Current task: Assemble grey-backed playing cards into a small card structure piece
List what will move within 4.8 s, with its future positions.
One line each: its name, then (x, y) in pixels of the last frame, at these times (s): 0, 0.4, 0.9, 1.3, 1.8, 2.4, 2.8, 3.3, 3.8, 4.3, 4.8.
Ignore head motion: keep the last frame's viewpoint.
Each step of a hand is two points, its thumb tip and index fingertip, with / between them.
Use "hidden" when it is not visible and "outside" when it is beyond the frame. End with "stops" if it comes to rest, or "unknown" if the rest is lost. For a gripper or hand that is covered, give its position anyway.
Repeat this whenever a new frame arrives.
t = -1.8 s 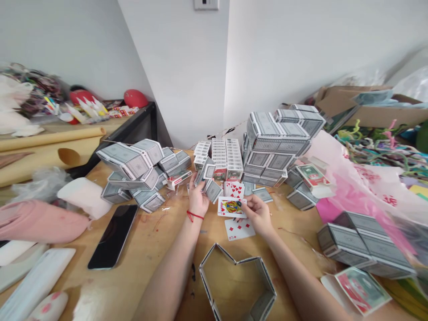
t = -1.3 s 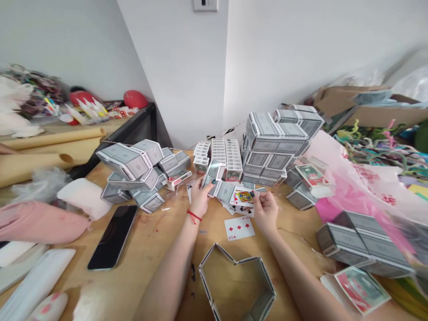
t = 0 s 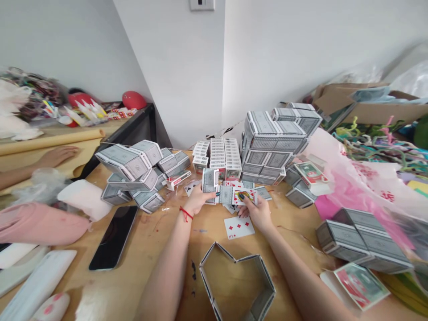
grey-backed folded card piece: (215, 188) (217, 188) (220, 189) (222, 189) (226, 191) stops
left hand: (219, 195)/(216, 184) (222, 196)/(219, 185) (222, 195)/(222, 187) (225, 197)/(224, 186) (228, 199)/(226, 184) (230, 194)/(227, 185) (231, 197)/(227, 187) (232, 199)/(228, 189) (231, 198)/(227, 187) (231, 196)/(227, 186) (235, 200)/(228, 187)
right hand: (243, 197)/(244, 202) (240, 199)/(240, 213) (245, 195)/(245, 200) (247, 194)/(247, 197) (246, 195)/(246, 198) stops

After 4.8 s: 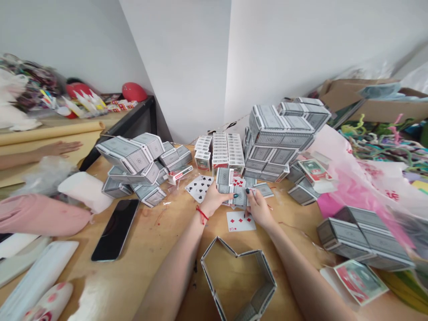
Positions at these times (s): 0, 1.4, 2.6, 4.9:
right hand: (247, 190)/(247, 196) (247, 191)/(252, 198) (250, 195)/(248, 186) unknown

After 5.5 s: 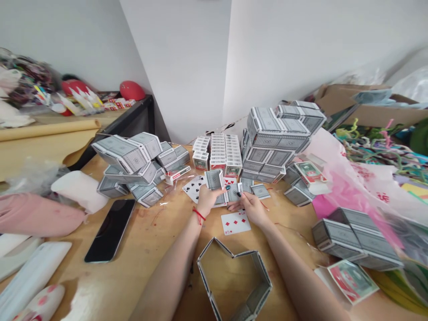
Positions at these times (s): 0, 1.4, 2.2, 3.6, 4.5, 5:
grey-backed folded card piece: (221, 188) (226, 182) (205, 172) (206, 178) (212, 180) (214, 181)
red hearts number card: (230, 181) hidden (231, 187) (246, 182) (249, 183) (247, 186)
left hand: (227, 190)/(225, 183) (231, 193)/(230, 185) (205, 176)/(206, 173) (208, 180)/(205, 173) (213, 183)/(212, 176) (216, 184)/(215, 178)
right hand: (240, 193)/(236, 201) (243, 190)/(241, 199) (232, 199)/(228, 192) (254, 186)/(255, 184) (256, 189)/(260, 188) (253, 188)/(250, 183)

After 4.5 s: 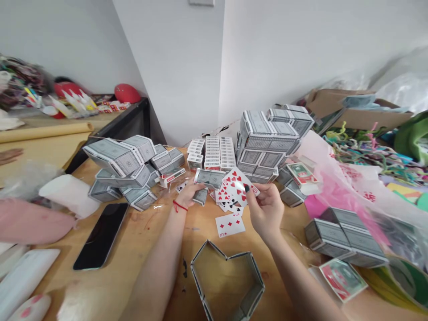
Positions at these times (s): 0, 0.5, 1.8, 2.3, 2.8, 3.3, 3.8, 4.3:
grey-backed folded card piece: (207, 183) (208, 184) (215, 189) (215, 197) (215, 196) (217, 196) stops
red hearts number card: (241, 185) (239, 188) (246, 193) (245, 197) (244, 196) (244, 197) (242, 197) (241, 197)
left hand: (207, 186)/(206, 178) (210, 186)/(210, 181) (213, 190)/(216, 183) (215, 192)/(218, 184) (219, 191)/(217, 184) (220, 191)/(218, 184) (222, 192)/(219, 185) (224, 194)/(221, 187)
right hand: (248, 191)/(252, 190) (246, 190)/(244, 185) (246, 191)/(249, 186) (242, 197)/(243, 202) (242, 194)/(246, 211) (239, 195)/(246, 214) (243, 189)/(244, 209) (242, 189)/(245, 202)

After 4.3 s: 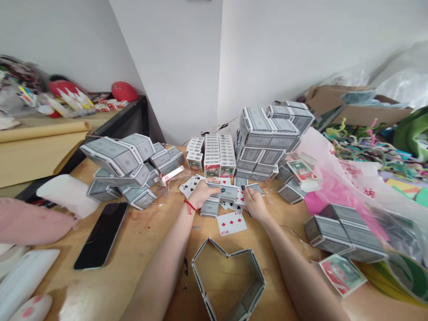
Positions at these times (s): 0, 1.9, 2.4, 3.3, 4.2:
left hand: (224, 192)/(221, 185) (207, 175)/(208, 165) (220, 192)/(222, 182) (223, 193)/(224, 185) (226, 193)/(228, 183)
right hand: (242, 187)/(245, 200) (246, 193)/(247, 183) (244, 189)/(246, 187) (242, 192)/(243, 193) (241, 191)/(243, 194)

